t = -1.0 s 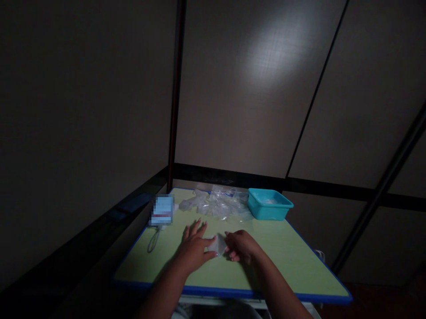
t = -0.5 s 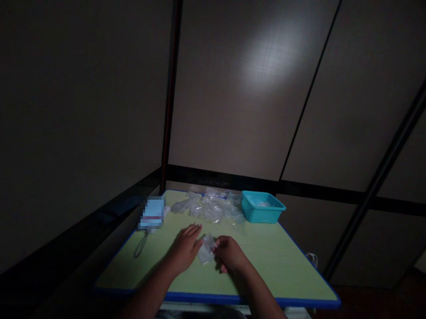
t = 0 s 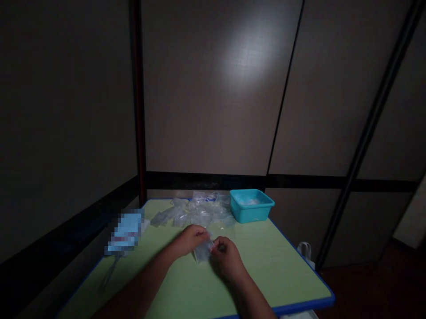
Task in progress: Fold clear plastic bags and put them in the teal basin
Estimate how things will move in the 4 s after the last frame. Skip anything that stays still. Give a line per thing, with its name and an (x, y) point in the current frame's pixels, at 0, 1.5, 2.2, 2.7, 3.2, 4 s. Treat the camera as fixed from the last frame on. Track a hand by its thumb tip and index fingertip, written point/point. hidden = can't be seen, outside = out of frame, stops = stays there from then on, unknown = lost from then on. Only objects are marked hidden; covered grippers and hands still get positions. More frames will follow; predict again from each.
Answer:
small folded clear plastic bag: (203, 249) (252, 204) (249, 206) (249, 205) (249, 205) (251, 202)
left hand: (210, 234)/(203, 243) (202, 224)/(204, 236) (204, 225)/(204, 237) unknown
right hand: (210, 247)/(214, 250) (242, 194)/(244, 195) (243, 203)/(240, 201) unknown

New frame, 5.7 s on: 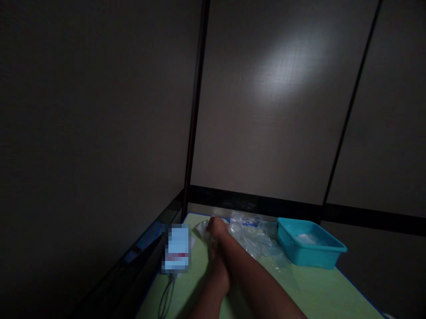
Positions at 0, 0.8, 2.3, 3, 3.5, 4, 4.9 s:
long clear plastic bag: (205, 231) (241, 254) (255, 265) (255, 258) (257, 253) (258, 257) (254, 249)
right hand: (207, 230)/(209, 229) (255, 275)/(260, 271) (272, 244)/(274, 250) (281, 242)/(282, 247) (285, 241)/(285, 245) (285, 241)/(284, 243) (280, 245)/(281, 245)

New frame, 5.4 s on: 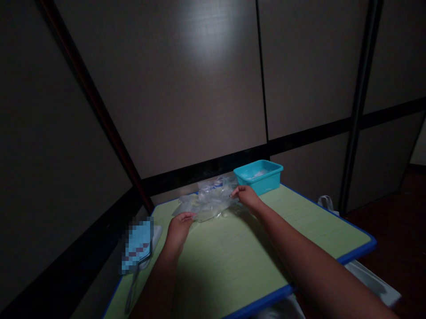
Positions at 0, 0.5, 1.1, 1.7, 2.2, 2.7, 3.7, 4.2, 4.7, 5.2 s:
long clear plastic bag: (212, 208) (213, 212) (213, 226) (220, 224) (223, 233) (216, 238) (211, 235) (209, 235) (210, 233) (205, 238)
left hand: (195, 218)/(196, 215) (191, 218)/(197, 220) (190, 214)/(197, 215) (217, 234)/(218, 221) (218, 245)/(219, 228) (198, 217)/(200, 216) (195, 246)/(200, 243) (198, 248)/(199, 242) (199, 241)/(196, 242) (193, 245)/(189, 246)
right hand: (236, 195)/(232, 195) (237, 196)/(232, 200) (237, 199)/(233, 207) (237, 198)/(234, 205) (233, 196)/(232, 204) (223, 220)/(226, 221) (211, 247)/(211, 236) (208, 246)/(210, 237) (202, 241)/(207, 237) (202, 243)/(206, 240)

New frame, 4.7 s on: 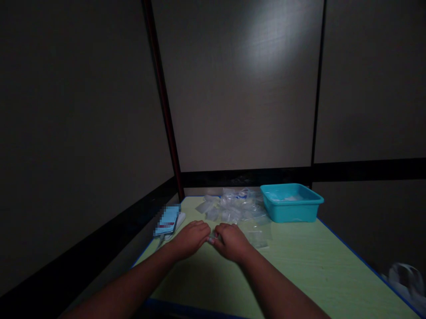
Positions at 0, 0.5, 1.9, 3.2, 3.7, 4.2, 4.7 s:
long clear plastic bag: (221, 237) (216, 238) (216, 240) (219, 243) (229, 241) (230, 242) (233, 244)
left hand: (210, 239)/(207, 238) (204, 240)/(202, 239) (194, 243)/(206, 233) (212, 267)/(210, 246) (218, 230)/(220, 227) (216, 241)/(220, 240) (221, 247)/(224, 239)
right hand: (212, 240)/(217, 238) (212, 241)/(216, 241) (215, 241)/(217, 222) (223, 234)/(222, 220) (243, 229)/(245, 227) (241, 238)/(245, 231) (241, 238)/(245, 231)

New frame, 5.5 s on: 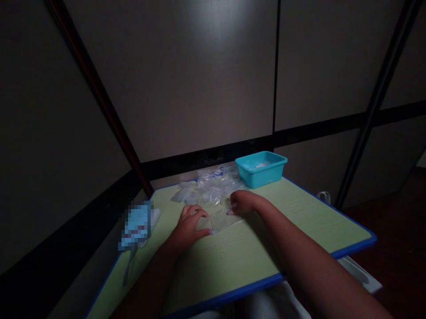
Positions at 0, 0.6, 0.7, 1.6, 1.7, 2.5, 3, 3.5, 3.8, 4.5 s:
long clear plastic bag: (217, 222) (218, 220) (218, 220) (219, 214) (218, 214) (213, 214) (212, 217) (212, 218) (207, 220) (202, 217)
left hand: (211, 232)/(209, 218) (209, 226)/(209, 221) (210, 228)/(209, 220) (213, 232)/(210, 218) (214, 232)/(211, 218) (219, 233)/(215, 211) (219, 235)/(215, 211) (219, 238)/(215, 209) (217, 236)/(212, 210) (216, 236)/(213, 216)
right hand: (232, 214)/(233, 206) (236, 209)/(237, 206) (237, 210)/(239, 207) (226, 196)/(229, 200) (224, 196)/(226, 199) (214, 198)/(216, 201) (215, 190)/(212, 205) (224, 181)/(211, 207) (224, 179)/(210, 206) (219, 224)/(218, 220)

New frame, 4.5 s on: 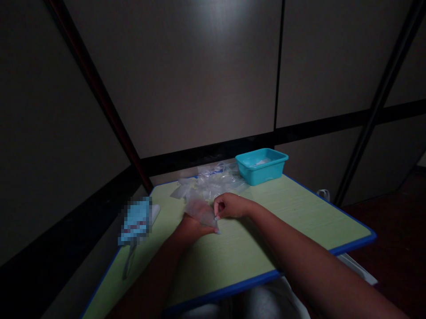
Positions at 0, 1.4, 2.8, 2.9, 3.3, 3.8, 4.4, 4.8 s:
long clear plastic bag: (202, 213) (197, 224) (204, 223) (204, 223) (204, 223) (203, 223) (191, 224) (191, 223)
left hand: (216, 232)/(212, 212) (173, 197)/(179, 194) (209, 234)/(206, 216) (209, 234)/(206, 216) (209, 233)/(206, 216) (205, 219)/(203, 211) (226, 229)/(225, 206) (219, 223)/(213, 208)
right hand: (218, 220)/(217, 216) (219, 223)/(216, 219) (218, 229)/(216, 214) (217, 228)/(216, 213) (216, 231)/(213, 214) (210, 221)/(206, 202) (213, 235)/(206, 205) (210, 239)/(206, 205)

